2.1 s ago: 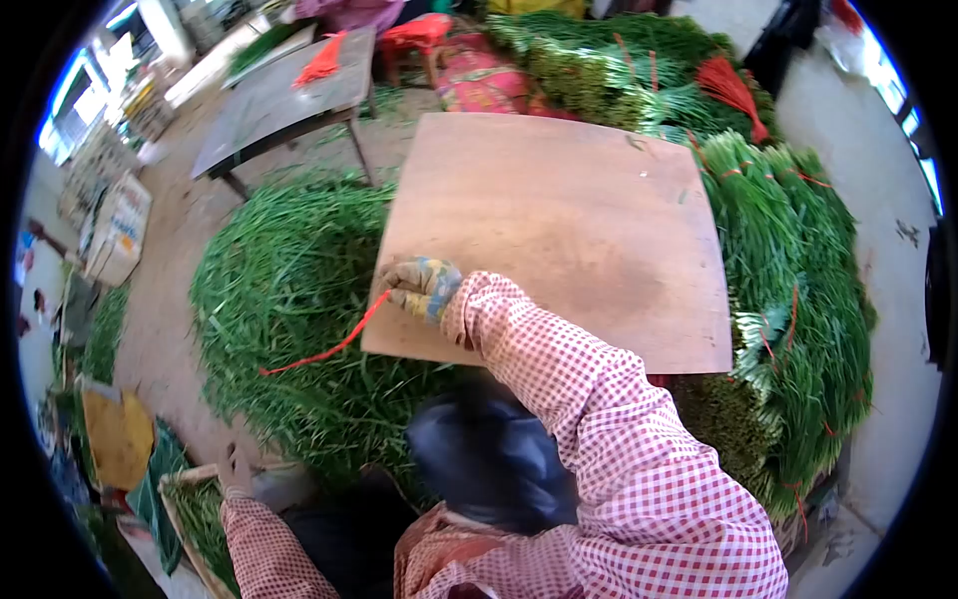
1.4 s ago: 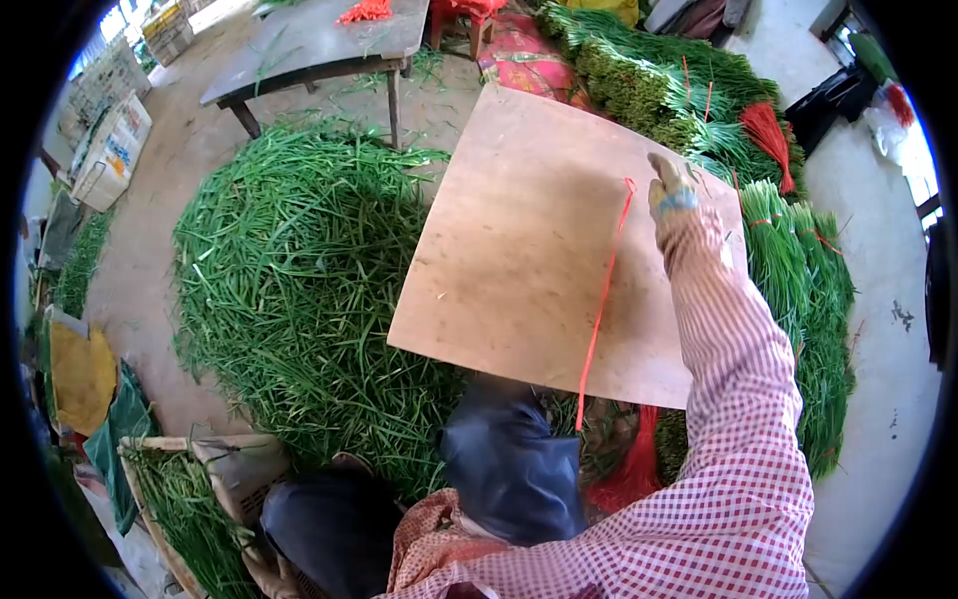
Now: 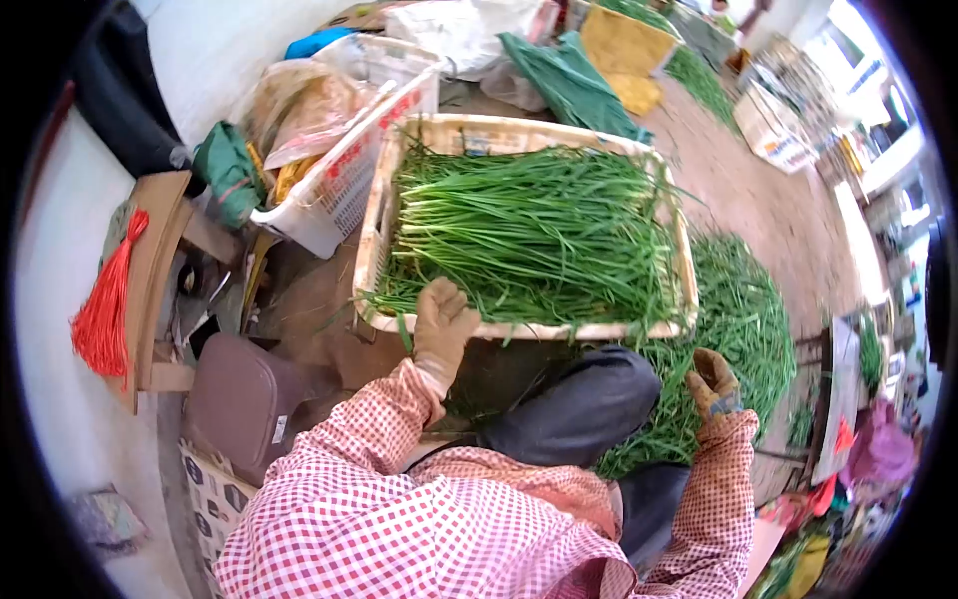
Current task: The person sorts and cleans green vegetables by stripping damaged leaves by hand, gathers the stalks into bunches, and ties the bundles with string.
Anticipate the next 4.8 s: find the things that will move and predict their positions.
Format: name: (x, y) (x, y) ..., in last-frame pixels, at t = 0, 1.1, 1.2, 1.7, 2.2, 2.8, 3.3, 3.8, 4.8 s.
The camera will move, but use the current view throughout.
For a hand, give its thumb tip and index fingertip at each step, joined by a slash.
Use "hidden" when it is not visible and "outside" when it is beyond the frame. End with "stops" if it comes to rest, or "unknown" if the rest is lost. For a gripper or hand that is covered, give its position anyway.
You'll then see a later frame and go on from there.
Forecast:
bunch of green stalks: hidden (433, 240) (435, 230) (551, 218) (649, 259) (774, 324) (809, 460) (759, 460) (752, 466)
left hand: (474, 312)/(447, 280) (437, 239)/(424, 235) (437, 231)/(433, 223) (570, 262)/(532, 195) (638, 304)/(640, 244) (532, 303)/(553, 239) (686, 354)/(693, 332) (766, 443)/(745, 456) (682, 456)/(718, 426)
right hand: (688, 372)/(695, 352) (450, 253)/(453, 215) (453, 247)/(451, 202) (562, 229)/(557, 206) (623, 277)/(697, 223) (860, 330)/(874, 319) (853, 456)/(877, 428) (669, 499)/(681, 467) (756, 485)/(761, 449)

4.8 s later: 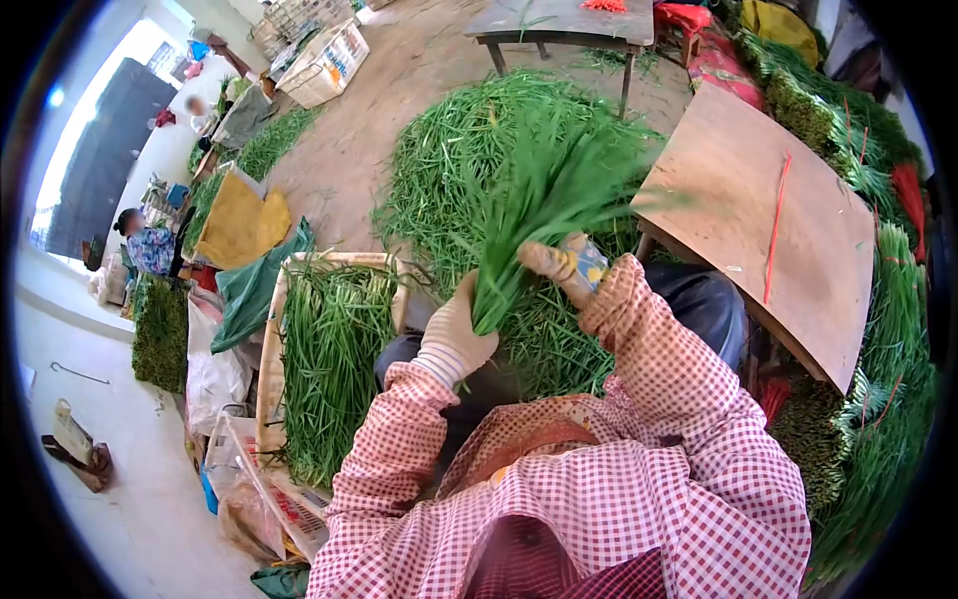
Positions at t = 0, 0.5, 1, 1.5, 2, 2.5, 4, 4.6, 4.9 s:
bunch of green stalks: (531, 217) (562, 194) (495, 312) (461, 290) (490, 352) (494, 382) (503, 389) (493, 386) (485, 384)
handful of stripped leaves: hidden hidden hidden hidden (546, 332) (599, 198) (512, 288) (581, 176) (523, 262)
left hand: (495, 327)/(473, 272) (478, 326)/(449, 257) (482, 269)/(505, 259) (455, 358)/(459, 317) (500, 417)/(483, 360) (501, 459)/(510, 412) (501, 460)/(513, 422) (501, 461)/(509, 420) (504, 456)/(505, 415)
right hand: (524, 242)/(515, 200) (550, 191)/(556, 168) (512, 334)/(494, 322) (573, 239)/(559, 238) (538, 346)/(526, 333) (594, 216)/(593, 213) (521, 306)/(513, 299) (565, 203)/(561, 208) (534, 285)/(525, 283)

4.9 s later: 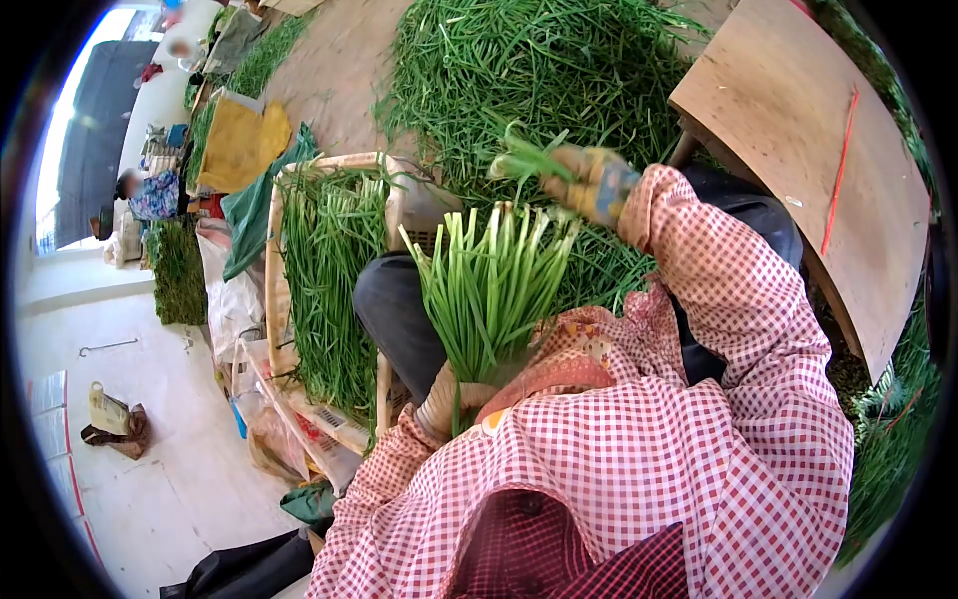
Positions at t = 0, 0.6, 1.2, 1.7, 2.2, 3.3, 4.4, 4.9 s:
bunch of green stalks: (485, 307) (491, 307) (503, 301) (456, 307) (466, 304) (475, 311) (459, 302) (512, 297)
handful of stripped leaves: (531, 157) (513, 231) (502, 234) (600, 127) (534, 170) (507, 180) hidden hidden
left hand: (503, 396)/(508, 344) (515, 386)/(503, 331) (521, 371)/(502, 324) (472, 387)/(487, 353) (488, 400)/(498, 352) (487, 387)/(499, 344) (484, 380)/(487, 335) (528, 370)/(514, 307)
right hand: (545, 187)/(535, 183) (521, 271)/(525, 261) (500, 264)/(519, 253) (588, 144)/(591, 151) (543, 203)/(530, 202) (523, 198)/(481, 192) (572, 187)/(570, 140) (553, 230)/(510, 154)

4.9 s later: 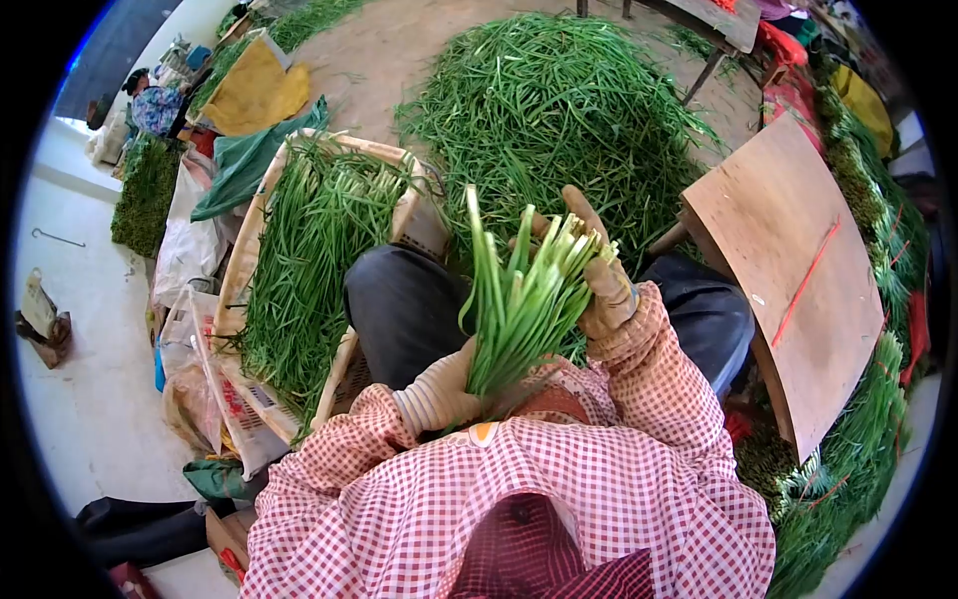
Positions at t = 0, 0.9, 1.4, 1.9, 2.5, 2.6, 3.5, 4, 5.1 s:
bunch of green stalks: (521, 317) (510, 336) (509, 339) (514, 340) (524, 355) (528, 363) (485, 218) (401, 171) (851, 147)
left hand: (506, 390)/(502, 331) (509, 293)/(505, 273) (520, 288)/(511, 266) (509, 300)/(505, 281) (504, 348)/(513, 335) (514, 357)/(523, 347) (450, 214)/(540, 199) (410, 155)/(430, 126) (816, 198)/(790, 145)
right hand: (600, 266)/(566, 196) (545, 263)/(544, 246) (541, 280)/(541, 266) (542, 278)/(540, 259) (562, 299)/(554, 254) (554, 331)/(541, 275) (464, 321)/(451, 295) (455, 444)/(423, 402) (793, 170)/(802, 148)

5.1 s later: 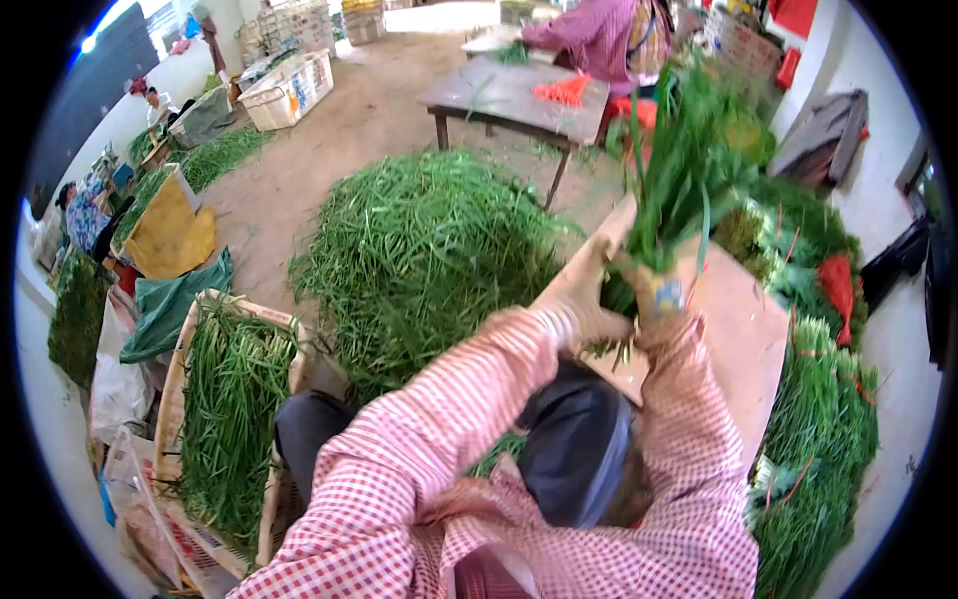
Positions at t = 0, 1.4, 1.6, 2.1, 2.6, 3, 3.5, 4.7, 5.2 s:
red string: (669, 354) (669, 354) (669, 354) (669, 354) (669, 354) (676, 348) (677, 336) stops
bunch of green stalks: (671, 210) (283, 341) (299, 322) (599, 253) (646, 298) (654, 301) (664, 279) (381, 314) (342, 307)
left hand: (632, 282)/(609, 237) (300, 351)/(305, 341) (350, 341)/(357, 336) (564, 218)/(574, 215) (666, 406)/(679, 382) (640, 434)/(657, 410) (643, 355)/(634, 348) (409, 416)/(405, 388) (397, 361)/(398, 338)
right hand: (614, 261)/(621, 235) (490, 474)/(487, 453) (443, 425)/(452, 340) (678, 317)/(672, 292) (695, 372)/(689, 337) (718, 375)/(717, 332) (723, 357)/(726, 321) (473, 256)/(478, 254) (414, 401)/(425, 331)

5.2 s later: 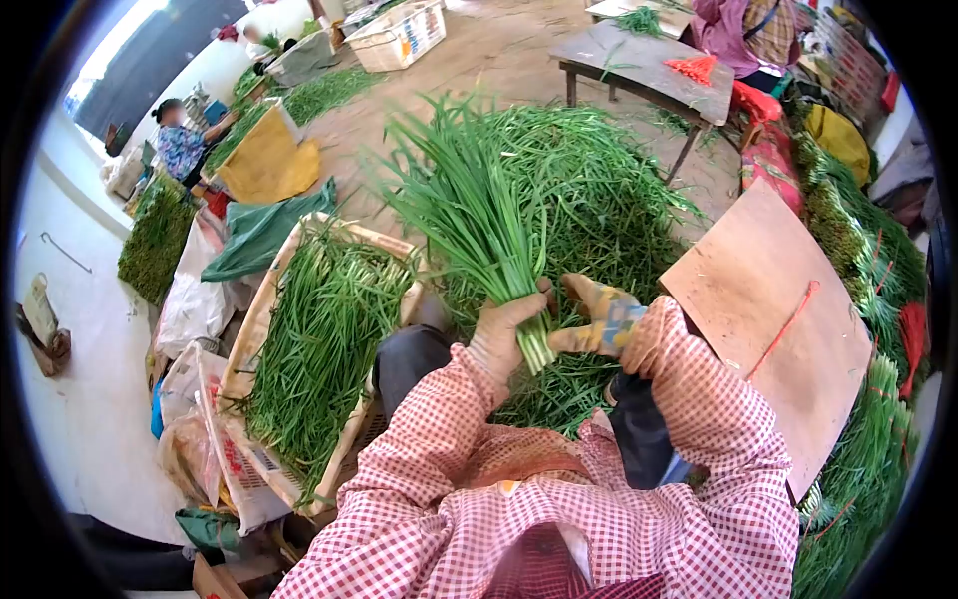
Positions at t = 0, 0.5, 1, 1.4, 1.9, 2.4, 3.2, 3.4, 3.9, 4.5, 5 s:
bunch of green stalks: (482, 240) (636, 247) (753, 290) (767, 297) (760, 285) stops
bunch of green stalks: hidden hidden hidden hidden hidden (336, 325) (351, 302) (347, 302) (334, 308) (338, 295) (325, 306)
left hand: (541, 301)/(541, 279) (671, 253)/(684, 235) (672, 155)/(663, 151) (747, 404)/(763, 390) (569, 417)/(587, 398) (355, 340)/(317, 310) (358, 337)/(327, 316) (353, 334)/(328, 315) (346, 339)/(328, 320) (359, 328)/(319, 276) (318, 312)/(327, 291)
right hand: (553, 345)/(567, 276) (699, 340)/(698, 290) (802, 380)/(803, 337) (794, 381)/(821, 329) (803, 309)/(819, 268) (489, 337)/(479, 310) (496, 345)/(494, 334) (499, 341)/(501, 325) (353, 246)/(350, 246) (350, 246)/(334, 260) (358, 246)/(349, 260)

